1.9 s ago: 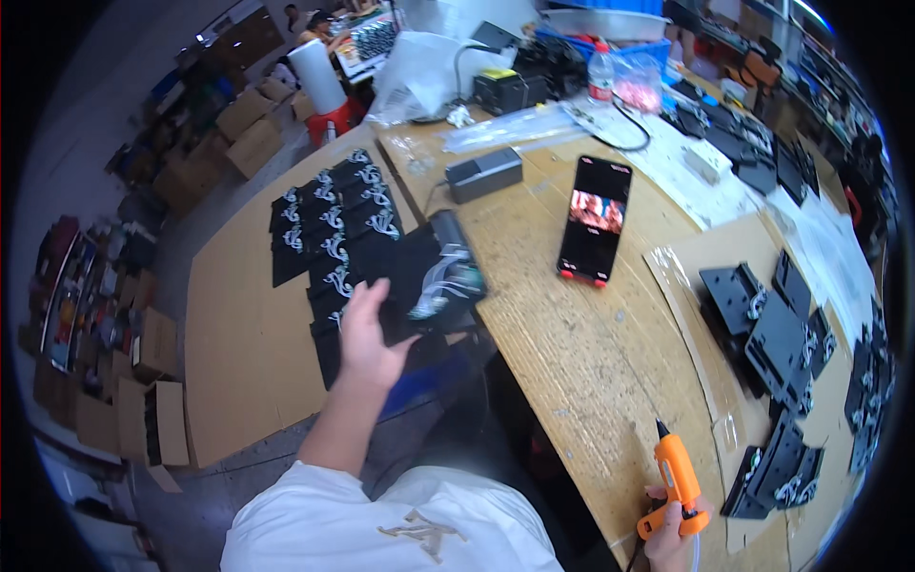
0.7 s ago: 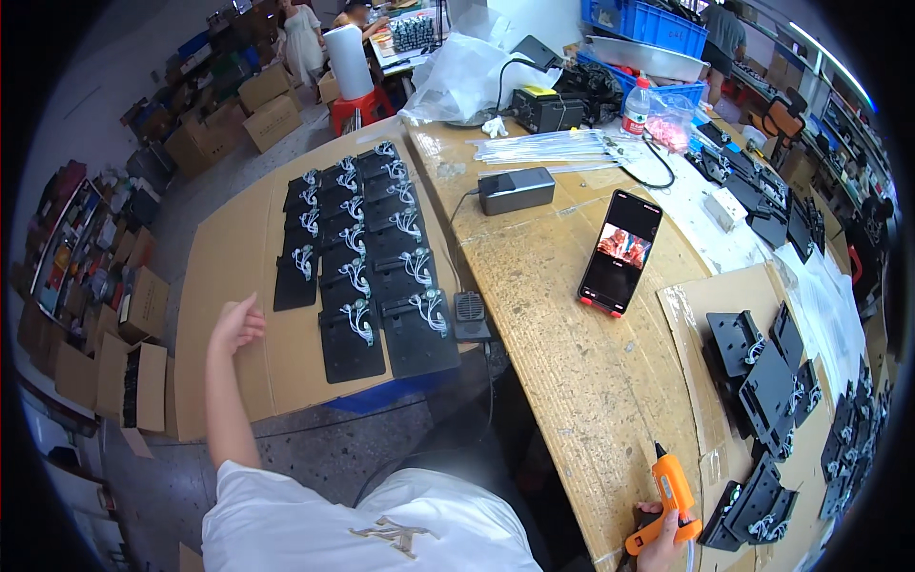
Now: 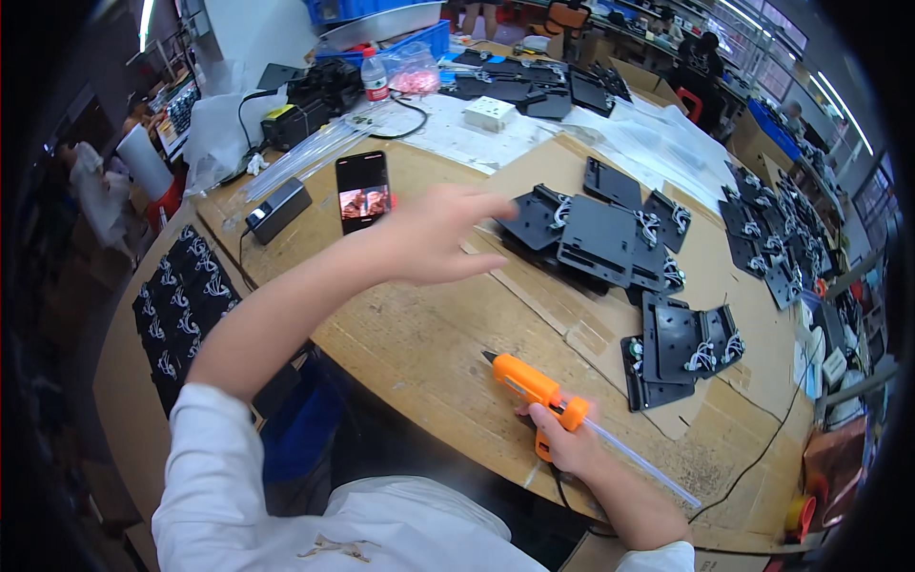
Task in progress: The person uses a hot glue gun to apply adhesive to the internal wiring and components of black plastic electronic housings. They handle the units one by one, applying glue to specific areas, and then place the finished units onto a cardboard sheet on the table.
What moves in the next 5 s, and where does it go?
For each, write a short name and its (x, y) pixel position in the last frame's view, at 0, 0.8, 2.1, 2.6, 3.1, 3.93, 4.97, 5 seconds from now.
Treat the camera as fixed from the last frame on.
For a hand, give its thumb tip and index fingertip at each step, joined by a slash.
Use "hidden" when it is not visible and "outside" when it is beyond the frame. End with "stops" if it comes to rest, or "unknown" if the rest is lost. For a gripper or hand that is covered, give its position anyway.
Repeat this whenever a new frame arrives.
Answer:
orange hot glue gun: (535, 386) (551, 380) (523, 414) (522, 415) (517, 420) (535, 395) (523, 398) (522, 399)
black plastic housing with white wires: (596, 240) (401, 269) (427, 392) (418, 390) (416, 388) (402, 376) (470, 347) (470, 347)
left hand: (490, 263)/(501, 219) (382, 286)/(347, 230) (438, 329)/(438, 320) (431, 333)/(438, 317) (433, 335)/(441, 318) (397, 413)/(368, 314) (470, 326)/(489, 311) (470, 326)/(488, 312)
right hand: (526, 410)/(534, 418) (547, 402)/(537, 396) (515, 444)/(533, 443) (515, 446)/(535, 446) (512, 451)/(542, 450) (543, 418)/(528, 412) (523, 425)/(527, 426) (522, 425)/(527, 425)

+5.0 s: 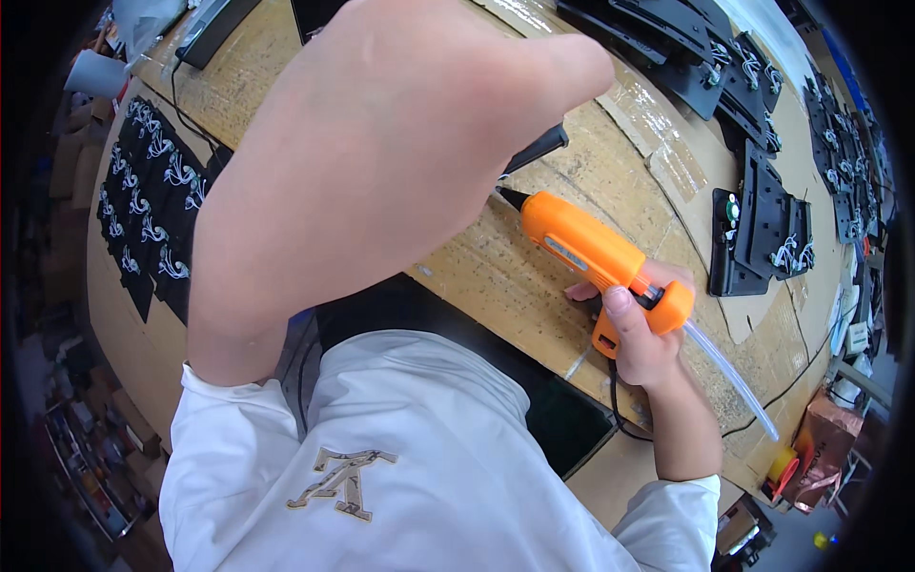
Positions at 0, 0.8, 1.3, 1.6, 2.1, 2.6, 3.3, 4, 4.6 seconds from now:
orange hot glue gun: (589, 247) (591, 251) (586, 249) (585, 258) (587, 252) (580, 244) (569, 242) stops
black plastic housing with white wires: (535, 147) (534, 147) (534, 147) (448, 126) (392, 155) (391, 155) (381, 155) (376, 156) (373, 161)
left hand: (535, 107)/(578, 82) (549, 131)/(596, 112) (526, 116)/(574, 95) (436, 71)/(462, 36) (355, 97)/(355, 64) (353, 99)/(352, 66) (336, 106)/(333, 73) stops
right hand: (591, 296)/(588, 288) (589, 298)/(591, 293) (580, 298)/(590, 297) (579, 311)/(600, 306) (590, 304)/(582, 287) (578, 298)/(579, 280) (564, 292)/(592, 301) (553, 296)/(596, 307) (557, 299)/(591, 305)

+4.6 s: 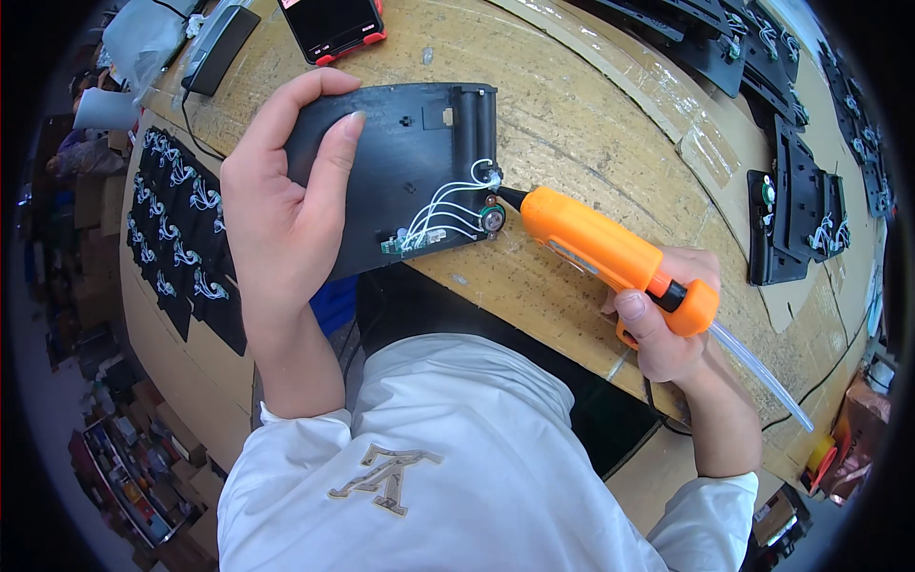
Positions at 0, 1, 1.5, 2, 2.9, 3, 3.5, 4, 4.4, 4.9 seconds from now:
orange hot glue gun: (600, 246) (601, 252) (608, 243) (617, 260) (728, 197) (726, 186) (732, 167) (726, 181) (700, 197) (665, 184)
black plastic housing with white wires: (396, 174) (395, 177) (397, 178) (412, 189) (156, 319) (160, 356) (187, 352) (196, 333) stops
left hand: (353, 120)/(348, 88) (346, 138)/(334, 102) (343, 140)/(334, 112) (369, 152)/(358, 109) (153, 321)/(147, 307) (167, 367)/(165, 357) (200, 361)/(199, 361) (206, 347)/(205, 355) (150, 322)/(145, 320) outside
right hand: (596, 302)/(630, 305) (601, 311)/(629, 304) (612, 304)/(618, 281) (644, 323)/(612, 282) (754, 228)/(719, 206) (753, 216)/(720, 196) (758, 190)/(729, 170) (754, 204)/(723, 183) (711, 229)/(691, 196) (676, 214)/(654, 196)

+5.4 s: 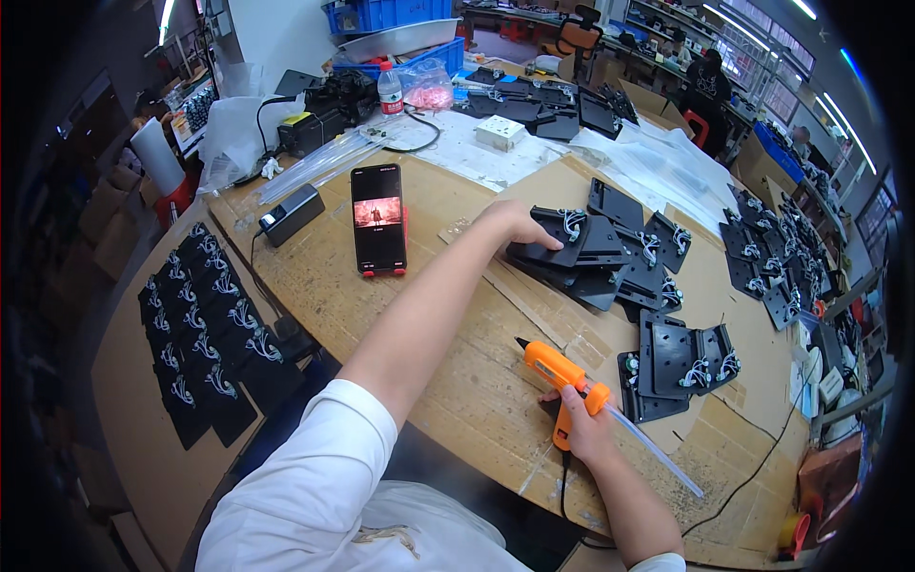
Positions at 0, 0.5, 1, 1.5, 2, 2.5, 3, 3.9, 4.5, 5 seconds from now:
orange hot glue gun: (560, 372) (565, 371) (569, 376) (512, 408) (516, 412) (513, 411) (543, 399) (520, 402) stops
black plastic housing with white wires: (552, 237) (551, 223) (459, 333) (454, 331) (447, 329) (433, 334) (407, 355) (407, 362) stops
left hand: (557, 249)/(523, 220) (534, 232)/(509, 207) (437, 361)/(432, 332) (436, 365)/(433, 333) (430, 359)/(426, 328) (417, 353)/(406, 328) (385, 355)/(387, 329) (382, 369)/(388, 337) stops
right hand: (560, 388)/(551, 386) (565, 388)/(555, 381) (576, 398)/(556, 397) (507, 436)/(539, 440) (509, 440)/(545, 446) (505, 442)/(544, 446) (553, 425)/(530, 416) (531, 425)/(520, 425) stops

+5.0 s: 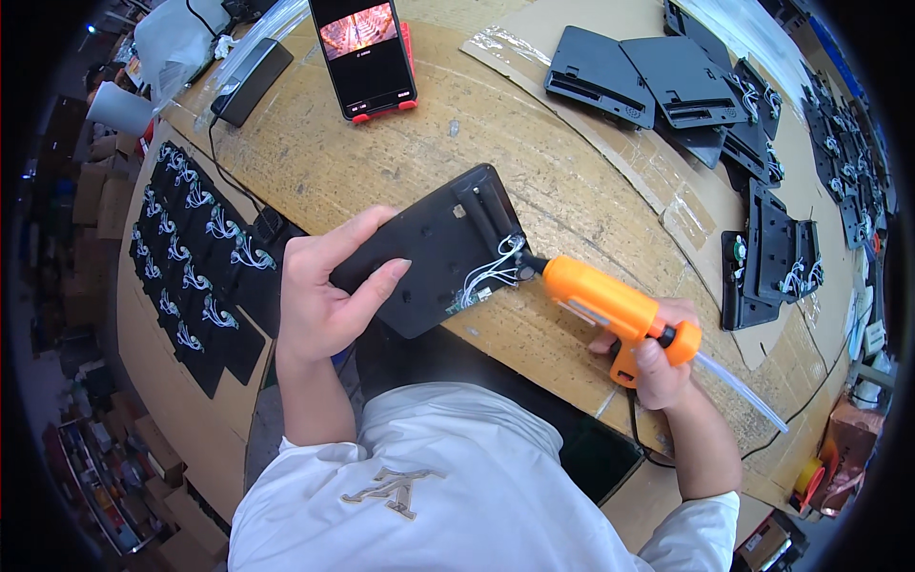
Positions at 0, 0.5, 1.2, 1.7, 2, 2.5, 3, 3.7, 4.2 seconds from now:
orange hot glue gun: (606, 302) (609, 294) (602, 296) (602, 298) (586, 317) (658, 303) (683, 273) (683, 268) (686, 261)
black plastic housing with white wires: (433, 250) (430, 246) (430, 249) (432, 254) (444, 261) (236, 304) (223, 393) stops
left hand: (399, 264)/(400, 215) (395, 260)/(394, 214) (395, 261)/(394, 214) (399, 263)/(398, 217) (407, 269)/(404, 227) (199, 333)/(187, 311) (213, 417)/(211, 411) (203, 396)/(203, 399) (147, 421)/(147, 420)
right hand: (630, 348)/(604, 332) (626, 337)/(600, 322) (614, 338)/(600, 330) (616, 345)/(601, 333) (590, 370)/(619, 359) (681, 348)/(652, 311) (713, 301)/(672, 290) (717, 298)/(673, 288) (716, 286)/(676, 280)

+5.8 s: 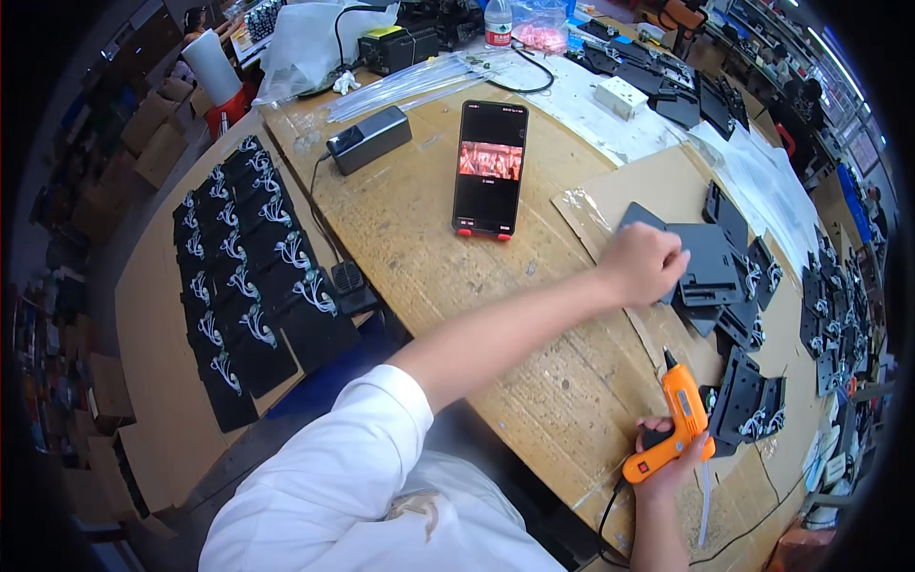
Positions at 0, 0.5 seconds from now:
orange hot glue gun: (683, 412) (689, 431)
left hand: (685, 255)/(665, 264) (669, 299)/(665, 297)
right hand: (713, 428)/(666, 423) (716, 454)/(669, 440)

